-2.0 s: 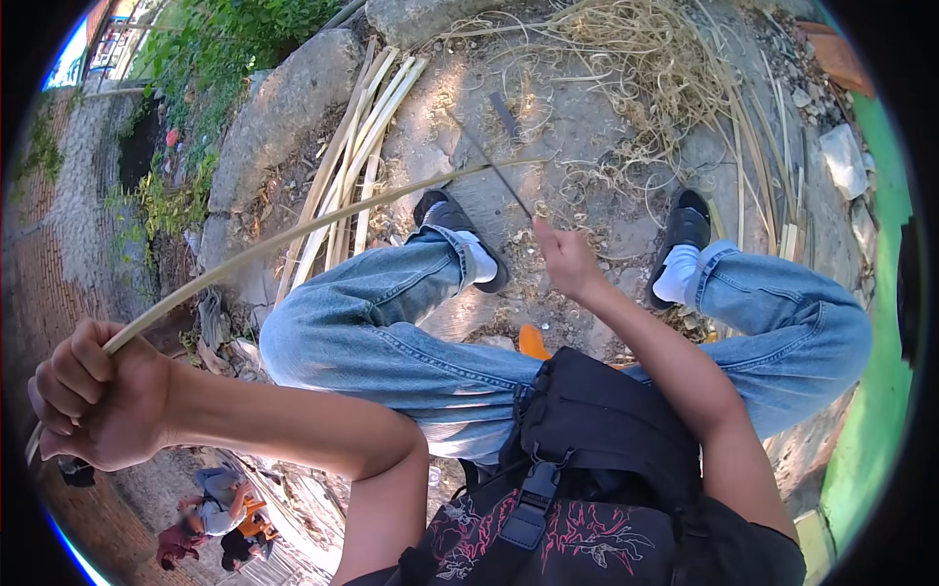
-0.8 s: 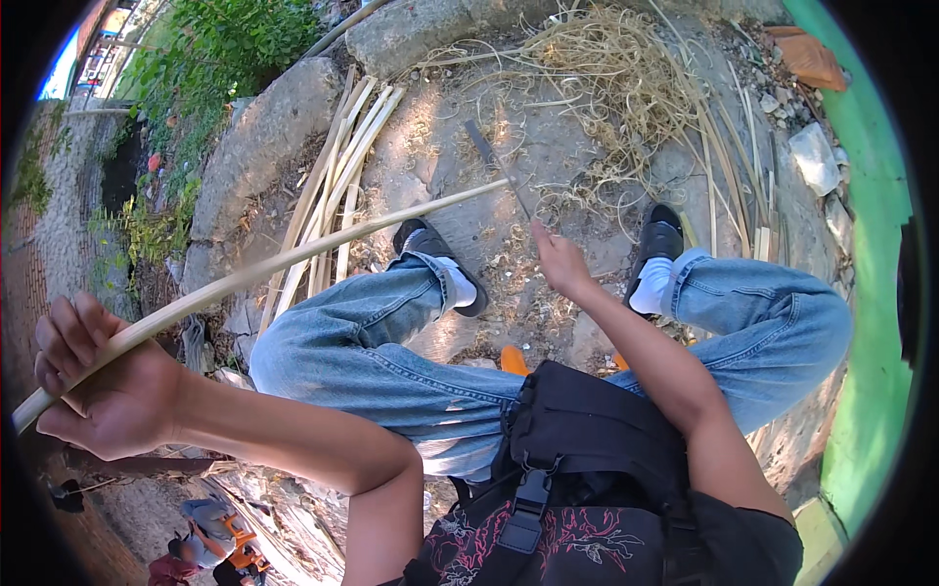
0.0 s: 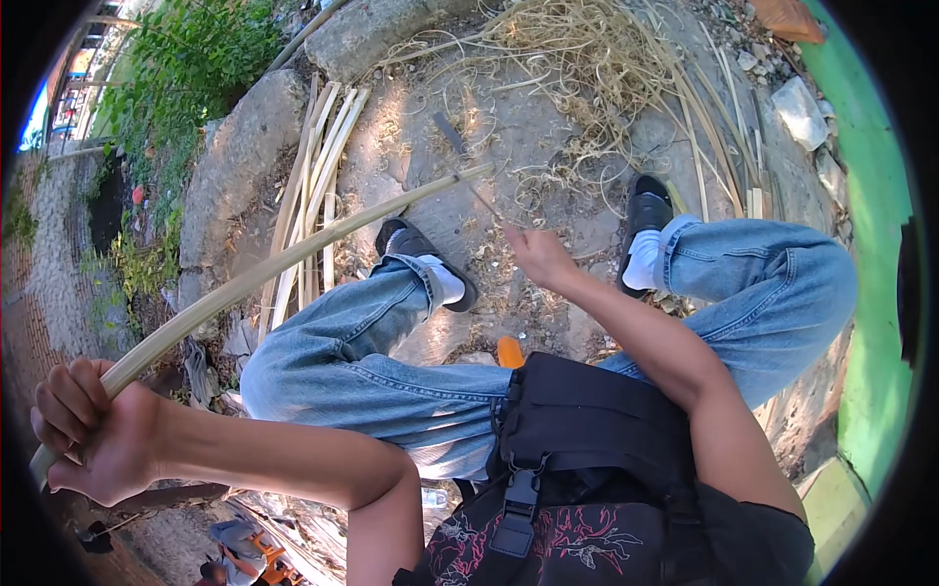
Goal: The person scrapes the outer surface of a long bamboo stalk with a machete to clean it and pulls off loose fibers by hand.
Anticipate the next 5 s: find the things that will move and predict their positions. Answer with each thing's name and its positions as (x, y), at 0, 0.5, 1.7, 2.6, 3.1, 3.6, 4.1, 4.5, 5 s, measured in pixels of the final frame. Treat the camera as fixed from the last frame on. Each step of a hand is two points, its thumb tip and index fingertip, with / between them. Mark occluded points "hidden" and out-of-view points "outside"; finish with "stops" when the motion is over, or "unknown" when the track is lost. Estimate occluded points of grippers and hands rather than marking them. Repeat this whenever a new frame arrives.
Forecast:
long split bamboo strip: (268, 268) (276, 273) (270, 279) (274, 276) (261, 287) (257, 287) (255, 289) (253, 289) (231, 288)
machete: (481, 199) (467, 204) (503, 193) (451, 194) (416, 193) (423, 198) (512, 200) (502, 205) (491, 200)
right hand: (504, 228)/(523, 259) (491, 225)/(509, 257) (519, 214)/(537, 246) (480, 234)/(496, 263) (473, 226)/(493, 257) (478, 239)/(493, 258) (526, 215)/(538, 244) (517, 221)/(531, 252) (501, 219)/(518, 250)

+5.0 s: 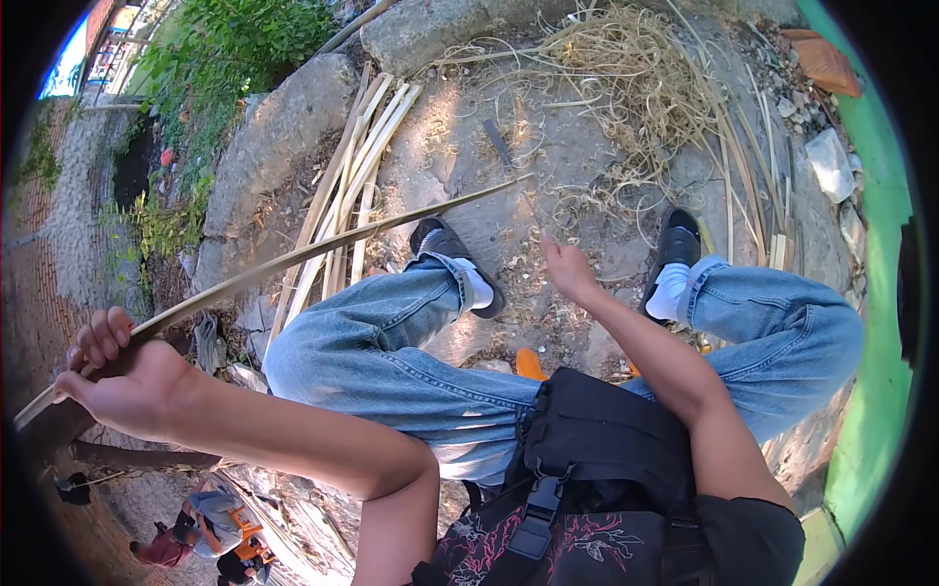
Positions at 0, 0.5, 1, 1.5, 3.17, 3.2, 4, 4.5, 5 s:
long split bamboo strip: (276, 265) (259, 278) (272, 278) (277, 269) (267, 266) (267, 265) (239, 299) (250, 321) (288, 370)
machete: (531, 214) (485, 212) (544, 210) (526, 210) (450, 213) (429, 212) (515, 204) (481, 188) (418, 219)
left hand: (55, 384)/(83, 358) (64, 418)/(92, 390) (66, 415)/(97, 381) (59, 411)/(91, 386) (61, 404)/(93, 373) (60, 400)/(94, 371) (78, 387)/(118, 383) (67, 494)/(90, 428) unknown
right hand: (539, 234)/(550, 266) (513, 253)/(527, 288) (556, 234)/(566, 266) (550, 239)/(558, 266) (484, 254)/(510, 278) (465, 264)/(498, 281) (539, 234)/(562, 276) (546, 256)/(566, 296) (522, 306)/(545, 331)

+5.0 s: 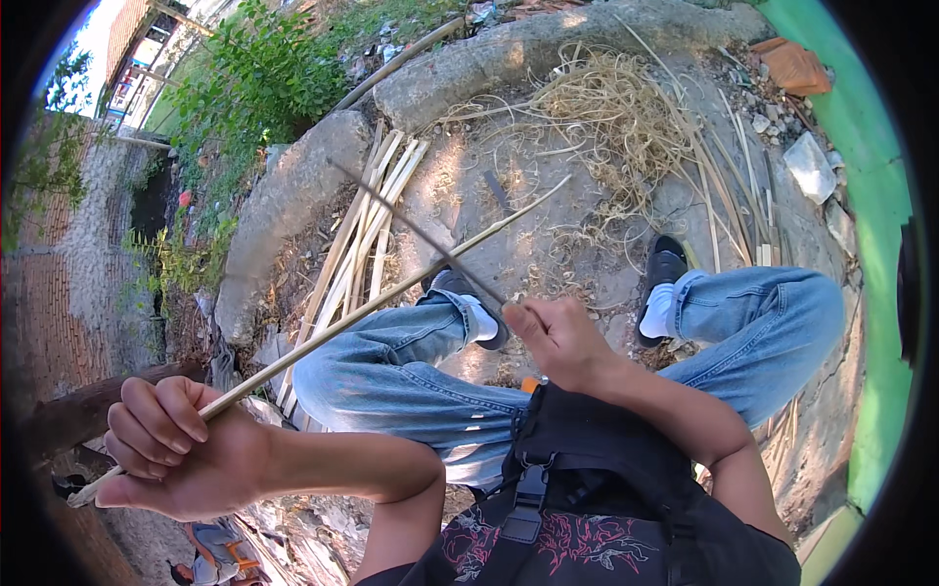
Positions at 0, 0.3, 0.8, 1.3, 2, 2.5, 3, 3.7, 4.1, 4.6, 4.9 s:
long split bamboo strip: (323, 337) (332, 346) (349, 328) (357, 334) (362, 337) (371, 328) (372, 320) (399, 324) (410, 321) (374, 330) (385, 336)
machete: (428, 239) (492, 241) (432, 277) (439, 267) (496, 245) (456, 252) (462, 242) (446, 254) (516, 224) (543, 236) (473, 255)
left hand: (105, 498)/(163, 474) (113, 506)/(174, 475) (112, 514)/(166, 477) (119, 542)/(173, 499) (127, 550)/(180, 501) (128, 553)/(188, 513) (130, 558)/(186, 511) outside/(218, 568) outside/(221, 550) (176, 579)/(198, 509) outside/(206, 515)
right hand: (512, 303)/(537, 334) (541, 294)/(562, 327) (511, 335)/(536, 359) (519, 333)/(539, 357) (549, 296)/(565, 326) (536, 309)/(549, 343) (534, 301)/(552, 327) (526, 308)/(551, 342) (545, 284)/(572, 316) (552, 284)/(573, 297) (530, 309)/(548, 320)

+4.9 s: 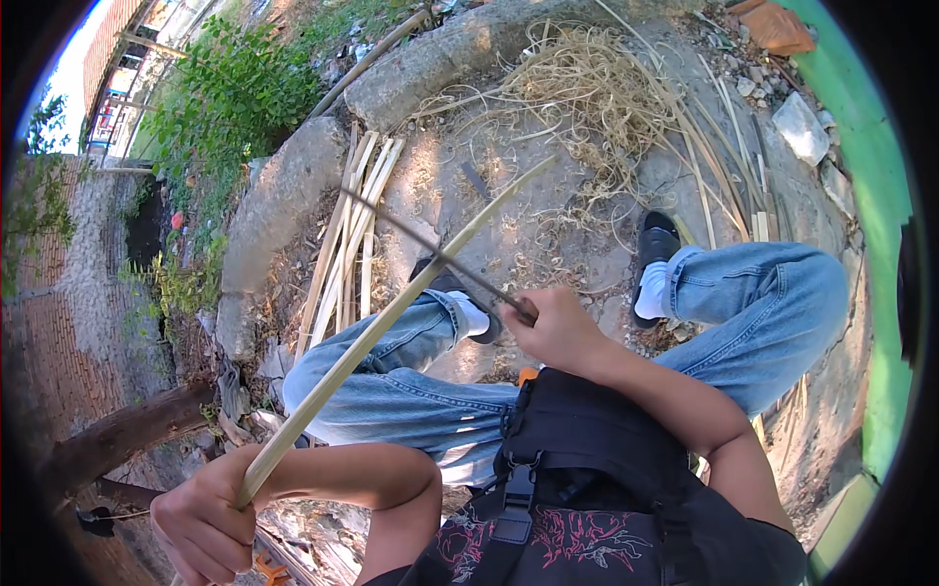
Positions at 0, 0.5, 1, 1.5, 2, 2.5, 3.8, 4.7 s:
long split bamboo strip: (352, 356) (346, 343) (308, 342) (283, 354) (281, 343) (314, 293) (325, 338) (587, 172)
machete: (445, 258) (482, 229) (460, 230) (501, 236) (546, 223) (486, 235) (538, 140) (824, 125)
left hand: outside/(207, 535) (182, 582)/(196, 528) (137, 530)/(173, 486) (134, 517)/(170, 470) (125, 503)/(158, 457) (126, 468)/(146, 413) (149, 459)/(161, 448) (615, 182)/(606, 155)
right hand: (507, 308)/(528, 317) (525, 290)/(537, 298) (518, 286)/(533, 290) (527, 288)/(550, 294) (564, 262)/(576, 267) (534, 277)/(546, 281) (531, 241)/(554, 239) (714, 127)/(731, 156)

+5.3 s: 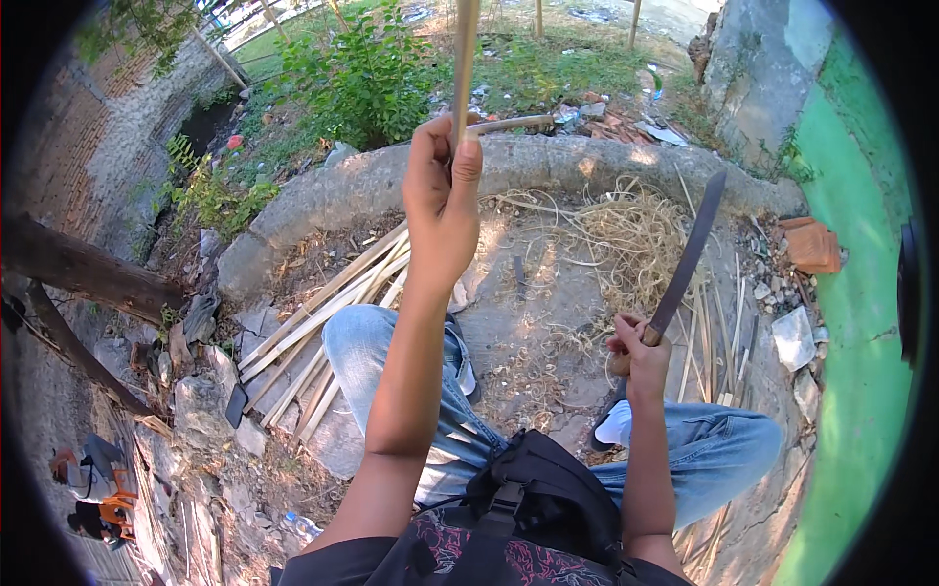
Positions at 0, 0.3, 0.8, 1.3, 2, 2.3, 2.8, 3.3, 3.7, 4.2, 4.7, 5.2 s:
long split bamboo strip: (464, 73) (291, 208) (342, 245) (368, 281) (390, 288) (376, 282) (357, 278) (357, 278) (359, 279) (360, 280) (386, 287) (394, 288)
machete: (687, 268) (632, 271) (558, 286) (495, 294) (493, 301) (529, 308) (525, 306) (526, 306) (527, 308) (527, 308) (520, 298) (503, 294)
left hand: (473, 135)/(470, 119) (255, 165)/(298, 174) (200, 256)/(285, 213) (174, 290)/(251, 285) (178, 308)/(250, 297) (178, 289)/(243, 290) (173, 270)/(236, 280) (174, 270)/(238, 280) (176, 271)/(238, 283) (178, 274)/(240, 286) (189, 299)/(256, 306) (188, 297)/(256, 306)
right hand: (623, 320)/(635, 331) (589, 328)/(604, 344) (577, 329)/(584, 363) (539, 355)/(538, 391) (526, 352)/(532, 387) (544, 347)/(550, 384) (543, 344)/(547, 380) (542, 344)/(549, 381) (542, 344)/(550, 381) (542, 344)/(550, 380) (533, 352)/(539, 382) (530, 351)/(536, 384)

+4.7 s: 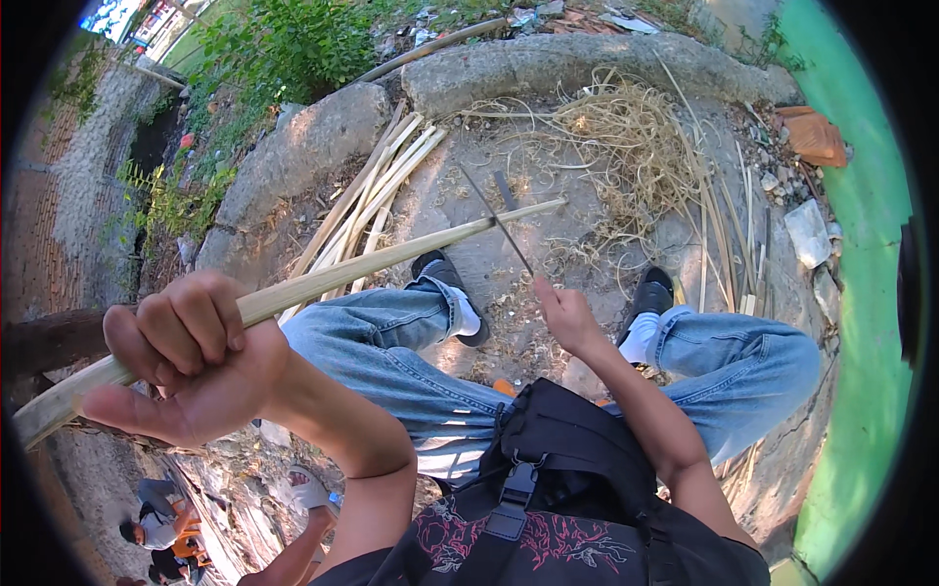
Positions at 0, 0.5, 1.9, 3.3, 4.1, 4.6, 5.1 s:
long split bamboo strip: (301, 289) (313, 285) (360, 250) (337, 253) (350, 242) (345, 230) (403, 286)
machete: (502, 227) (480, 227) (515, 233) (479, 233) (524, 230) (578, 233) (641, 199)
left hand: (91, 412)/(160, 376) (87, 415)/(157, 380) (66, 362)/(131, 345) (83, 345)/(127, 312) (88, 386)/(141, 323) (90, 364)/(136, 317) (108, 373)/(130, 361)
right hand: (529, 289)/(543, 318) (526, 288)/(541, 323) (538, 267)/(546, 305) (520, 280)/(529, 316) (536, 267)/(548, 306) (585, 259)/(582, 296) (652, 211)/(618, 232)

